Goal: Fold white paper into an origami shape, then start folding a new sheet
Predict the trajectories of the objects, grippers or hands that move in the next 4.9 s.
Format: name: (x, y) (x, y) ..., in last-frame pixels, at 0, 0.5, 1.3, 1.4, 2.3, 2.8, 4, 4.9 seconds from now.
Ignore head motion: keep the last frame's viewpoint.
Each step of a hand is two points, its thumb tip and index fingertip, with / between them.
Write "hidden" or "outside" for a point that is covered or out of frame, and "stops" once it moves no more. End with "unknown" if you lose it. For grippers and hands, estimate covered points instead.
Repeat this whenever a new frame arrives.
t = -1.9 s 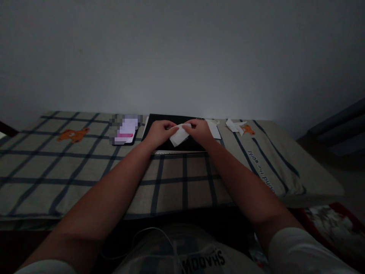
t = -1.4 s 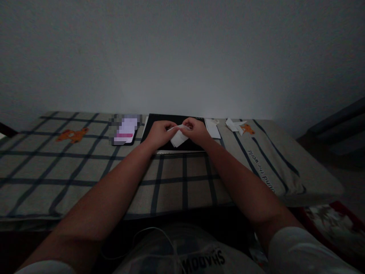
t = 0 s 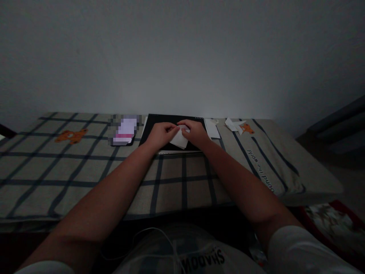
white folded origami paper: (180, 138) (182, 136) (178, 124) (178, 123) (178, 121) (177, 119) stops
left hand: (179, 128)/(179, 130) (177, 132)/(180, 132) (173, 126)/(173, 121) stops
right hand: (183, 130)/(176, 125) (184, 128)/(180, 128) (185, 125)/(184, 122) (185, 125)/(184, 121) (187, 122)/(185, 124) (184, 125)/(182, 123) (183, 125)/(182, 125) (178, 128)/(178, 130)

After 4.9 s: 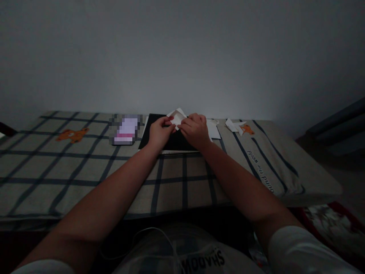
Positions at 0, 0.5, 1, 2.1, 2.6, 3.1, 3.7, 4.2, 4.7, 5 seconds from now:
left hand: (175, 126)/(173, 119) (173, 124)/(171, 117) (173, 124)/(170, 116) (173, 121)/(164, 120) (171, 123)/(161, 121) (173, 124)/(164, 121) (174, 124)/(166, 121) (175, 125)/(166, 122) (173, 122)/(163, 122) (170, 122)/(160, 122)
right hand: (179, 128)/(178, 130) (178, 129)/(176, 129) (177, 129)/(175, 129) (178, 130)/(176, 130) (178, 131)/(174, 130) (179, 129)/(175, 128) (181, 126)/(177, 126) (178, 128)/(174, 128) (177, 130)/(173, 130) (174, 132)/(169, 130)

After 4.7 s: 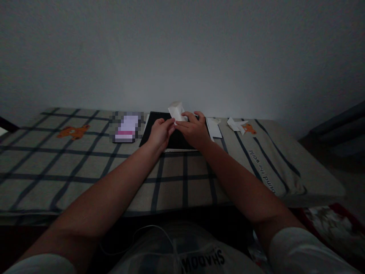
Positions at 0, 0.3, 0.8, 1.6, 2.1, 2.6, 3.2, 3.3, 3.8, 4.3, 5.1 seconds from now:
left hand: (174, 121)/(164, 120) (171, 120)/(161, 120) (170, 115)/(160, 120) (177, 121)/(171, 121) (181, 122)/(172, 121) (182, 123)/(172, 121) (177, 117)/(168, 115) (177, 118)/(168, 114) (175, 111)/(176, 114) (174, 117)/(169, 111) (176, 119)/(172, 114)
right hand: (178, 129)/(174, 128) (175, 131)/(170, 128) (169, 130)/(175, 134) (182, 118)/(180, 121) (182, 116)/(184, 124) (187, 113)/(185, 121) (187, 114)/(184, 118) (188, 114)/(184, 118) (189, 113)/(186, 117) (185, 113)/(184, 110) (185, 117)/(184, 118)

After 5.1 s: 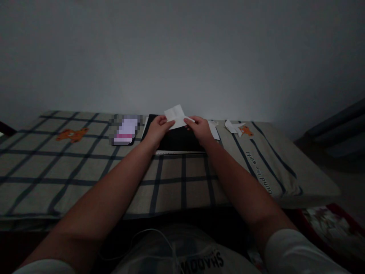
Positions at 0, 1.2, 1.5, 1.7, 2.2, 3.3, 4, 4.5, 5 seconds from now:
white folded origami paper: (176, 117) (177, 138) (177, 137) (177, 136) (176, 130) (178, 132) (178, 134) (177, 135) (175, 137)
left hand: (175, 122)/(170, 117) (182, 128)/(179, 127) (181, 128)/(178, 123) (181, 129)/(179, 122) (177, 122)/(175, 120) (177, 120)/(177, 123) (178, 122)/(177, 124) (179, 120)/(176, 123) (175, 119)/(174, 121)
right hand: (184, 120)/(183, 121) (182, 128)/(180, 127) (184, 126)/(179, 125) (182, 125)/(179, 126) (180, 123)/(180, 126) (181, 127)/(182, 129) (181, 129)/(181, 131) (179, 130)/(180, 133) (178, 132)/(180, 134)

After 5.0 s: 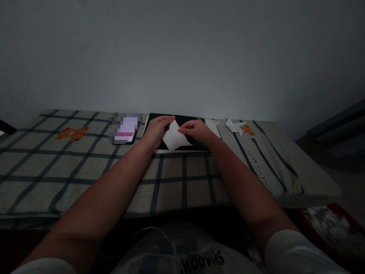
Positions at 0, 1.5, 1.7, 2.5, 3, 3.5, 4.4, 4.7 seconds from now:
left hand: (175, 118)/(174, 120) (181, 136)/(182, 136) (180, 136)/(182, 135) (181, 142)/(179, 134) (180, 143)/(179, 134) (178, 138)/(179, 134) (179, 142)/(182, 129) (179, 141)/(182, 132)
right hand: (179, 131)/(180, 133) (184, 131)/(185, 130) (183, 133)/(183, 132) (183, 142)/(183, 134) (183, 146)/(183, 134) (181, 141)/(183, 134) (182, 136)/(181, 136) (179, 136)/(179, 137)

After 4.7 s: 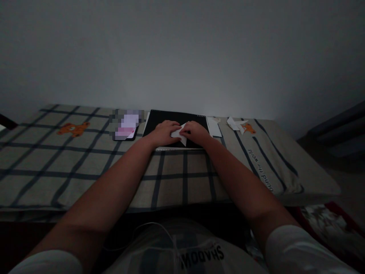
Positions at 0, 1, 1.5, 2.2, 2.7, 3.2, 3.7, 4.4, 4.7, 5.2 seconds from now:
white folded origami paper: (180, 134) (180, 135) (178, 133) (180, 132) (180, 132) (182, 117) (179, 111) (180, 120) stops
left hand: (180, 139)/(183, 129) (178, 139)/(182, 129) (179, 134)/(181, 130) (178, 134)/(181, 130) (179, 134)/(181, 129) (179, 126)/(178, 126) (180, 118)/(180, 117) (181, 123)/(179, 122) (182, 126)/(181, 122) (181, 127)/(181, 120)
right hand: (180, 134)/(180, 135) (186, 129)/(183, 130) (185, 129)/(182, 130) (194, 129)/(193, 132) (188, 129)/(191, 129) (190, 119)/(192, 121) (178, 130)/(176, 124) (188, 121)/(186, 116) (185, 122)/(185, 121) (185, 122)/(185, 118)

